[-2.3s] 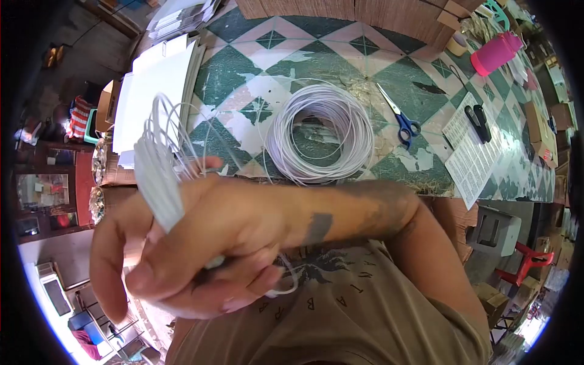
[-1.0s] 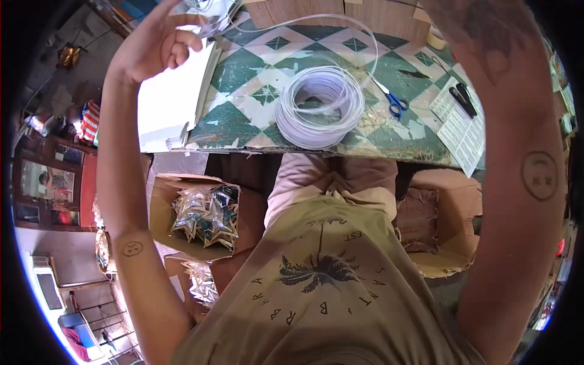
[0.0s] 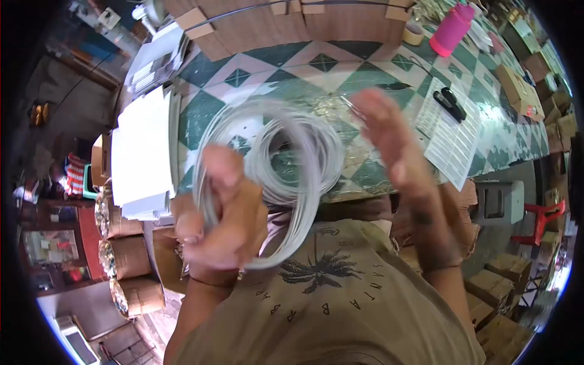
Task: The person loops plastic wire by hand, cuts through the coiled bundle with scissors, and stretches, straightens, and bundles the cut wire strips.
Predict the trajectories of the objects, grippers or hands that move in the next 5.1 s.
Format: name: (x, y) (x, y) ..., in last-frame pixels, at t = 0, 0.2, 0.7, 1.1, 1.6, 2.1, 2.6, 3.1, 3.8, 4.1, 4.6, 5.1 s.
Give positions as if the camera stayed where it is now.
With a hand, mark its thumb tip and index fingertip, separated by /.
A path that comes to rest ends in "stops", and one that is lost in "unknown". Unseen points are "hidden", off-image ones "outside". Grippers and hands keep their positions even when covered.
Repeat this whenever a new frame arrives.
loose hand-wound coil of white plastic wire: (257, 182) (285, 166) (326, 158) (299, 162) (280, 174) (282, 184) (274, 188) (260, 198) (271, 206) (246, 200) (271, 188) (258, 192)
left hand: (190, 215)/(224, 145) (140, 217)/(121, 182) (124, 127)/(60, 315) (135, 139)/(96, 305) (211, 202)/(245, 171) (200, 197)/(249, 169) (206, 186)/(242, 151) (185, 198)/(249, 184) (235, 225)/(261, 207) (173, 237)/(195, 198) (185, 211)/(227, 179) (188, 232)/(231, 179)
right hand: (390, 174)/(354, 95) (331, 213)/(325, 121) (334, 170)/(361, 106) (346, 147)/(341, 112) (346, 154)/(303, 139) (384, 134)/(302, 134) (356, 145)/(298, 145) (341, 151)/(288, 171) (382, 130)/(288, 155) (360, 141)/(305, 158) (340, 120)/(297, 141) (334, 162)/(292, 172)

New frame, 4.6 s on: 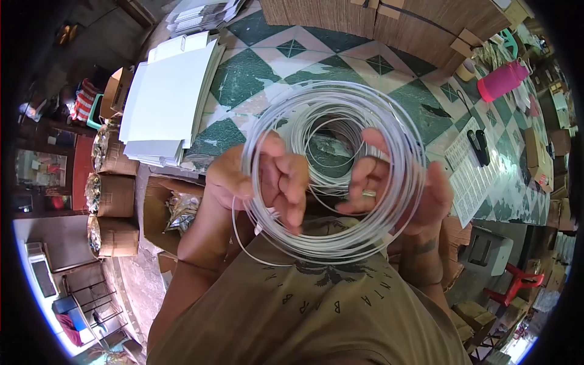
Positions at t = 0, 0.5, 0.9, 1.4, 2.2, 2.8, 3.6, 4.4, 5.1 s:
loose hand-wound coil of white plastic wire: (334, 172) (326, 173) (338, 173) (342, 169) (356, 163) (360, 165) (353, 156) (341, 191) (340, 191)
left hand: (227, 169)/(295, 148) (236, 197)/(315, 150) (223, 196)/(286, 176) (256, 153)/(323, 146) (276, 120)/(330, 135) (271, 114)/(297, 148) (284, 108)/(333, 114) (256, 143)/(307, 172) (251, 160)/(297, 170)
right hand: (413, 129)/(362, 132) (405, 167)/(346, 161) (434, 148)/(366, 134) (428, 160)/(385, 143) (415, 156)/(377, 140) (414, 179)/(385, 158) (428, 174)/(409, 158) (424, 157)/(382, 141) (411, 182)/(396, 152)

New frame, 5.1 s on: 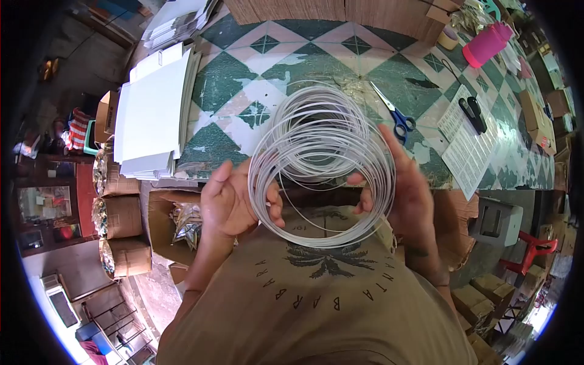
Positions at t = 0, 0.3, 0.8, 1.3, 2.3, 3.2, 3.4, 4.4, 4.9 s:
loose hand-wound coil of white plastic wire: (321, 178) (295, 188) (243, 185) (211, 196) (300, 166) (307, 163) (272, 182) (254, 163) (364, 108)
left hand: (227, 160)/(274, 163) (218, 192)/(265, 151) (193, 168)/(197, 175) (207, 175)/(212, 168) (256, 150)/(265, 135) (257, 175)/(256, 152) (244, 171)/(243, 162) (230, 162)/(233, 148) (275, 164)/(297, 144)
right hand: (396, 159)/(378, 130) (377, 129)/(357, 103) (315, 149)/(300, 121) (222, 159)/(214, 154) (378, 141)/(351, 129) (381, 166)/(364, 150) (299, 166)/(291, 159) (261, 142)/(270, 137) (405, 140)/(410, 111)

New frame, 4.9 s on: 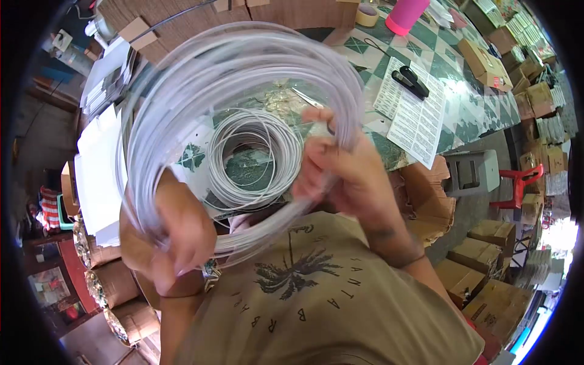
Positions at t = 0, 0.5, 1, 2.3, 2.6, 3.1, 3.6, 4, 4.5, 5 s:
loose hand-wound coil of white plastic wire: (242, 144) (190, 160) (226, 216) (216, 124) (247, 172) (197, 123) (210, 216) (200, 148) (206, 228) (243, 143)
left hand: (170, 231)/(176, 212) (149, 194)/(157, 171) (193, 216)/(185, 194) (153, 142)/(176, 114) (216, 208)/(213, 188) (146, 140)/(162, 133) (190, 218)/(181, 209) (129, 210)/(140, 178) (189, 230)/(181, 213) (181, 206)/(183, 166)
right hand: (311, 151)/(313, 116) (244, 162)/(238, 128) (263, 191)/(256, 203) (282, 126)/(286, 85) (328, 171)/(303, 149) (247, 130)/(245, 85) (243, 221)/(237, 210) (277, 120)/(297, 66) (221, 234)/(215, 226) (320, 156)/(311, 125)

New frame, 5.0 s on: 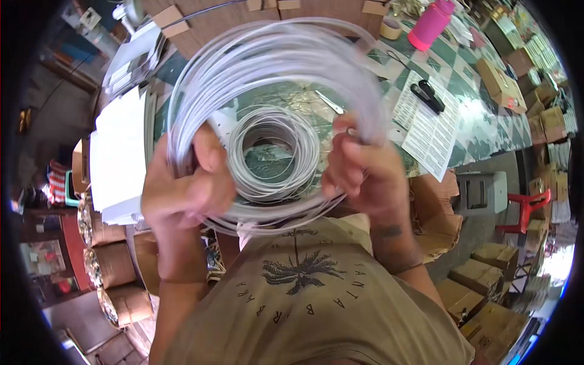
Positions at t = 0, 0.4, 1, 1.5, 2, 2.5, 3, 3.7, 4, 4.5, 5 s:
loose hand-wound coil of white plastic wire: (276, 126) (211, 205) (238, 197) (268, 110) (218, 199) (246, 167) (226, 146) (214, 137) (222, 141) (233, 113) (230, 176)
left hand: (208, 177)/(217, 139) (177, 209)/(177, 192) (208, 200)/(206, 189) (196, 130)/(223, 105) (190, 198)/(188, 183) (213, 208)/(212, 188) (187, 243)/(190, 224) (169, 143)/(184, 143) (182, 145)/(199, 152) (142, 154)/(151, 154) (202, 192)/(201, 178)
right hand: (343, 147)/(337, 120) (226, 196)/(219, 187) (280, 193)/(270, 192) (328, 111)/(332, 69) (226, 187)/(221, 178) (310, 164)/(301, 161) (301, 119)/(322, 60) (234, 64)/(217, 65) (235, 84)/(219, 83) (308, 83)/(321, 57) (230, 170)/(220, 168)

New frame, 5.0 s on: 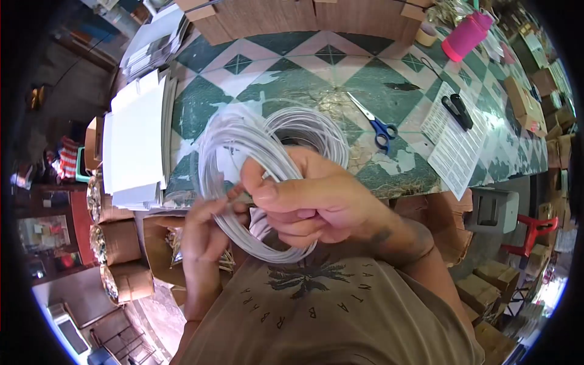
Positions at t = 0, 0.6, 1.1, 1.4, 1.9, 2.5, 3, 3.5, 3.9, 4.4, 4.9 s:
loose hand-wound coil of white plastic wire: (257, 184) (263, 187) (262, 150) (260, 194) (233, 166) (240, 174) (242, 205) (245, 193) (262, 191) (208, 216) (260, 186)
left hand: (224, 194)/(222, 176) (233, 207)/(229, 187) (184, 213)/(198, 173) (229, 193)/(219, 177) (205, 250)/(206, 227) (169, 281)/(169, 284) (221, 222)/(227, 206) (223, 213)/(228, 197) (240, 212)/(238, 194) (198, 210)/(142, 133) (188, 199)/(195, 168)
right hand: (267, 193)/(254, 188) (322, 185)/(289, 156) (325, 135)/(332, 93) (307, 188)/(289, 188) (298, 167)/(294, 134) (301, 154)/(326, 99) (249, 221)/(230, 213) unknown

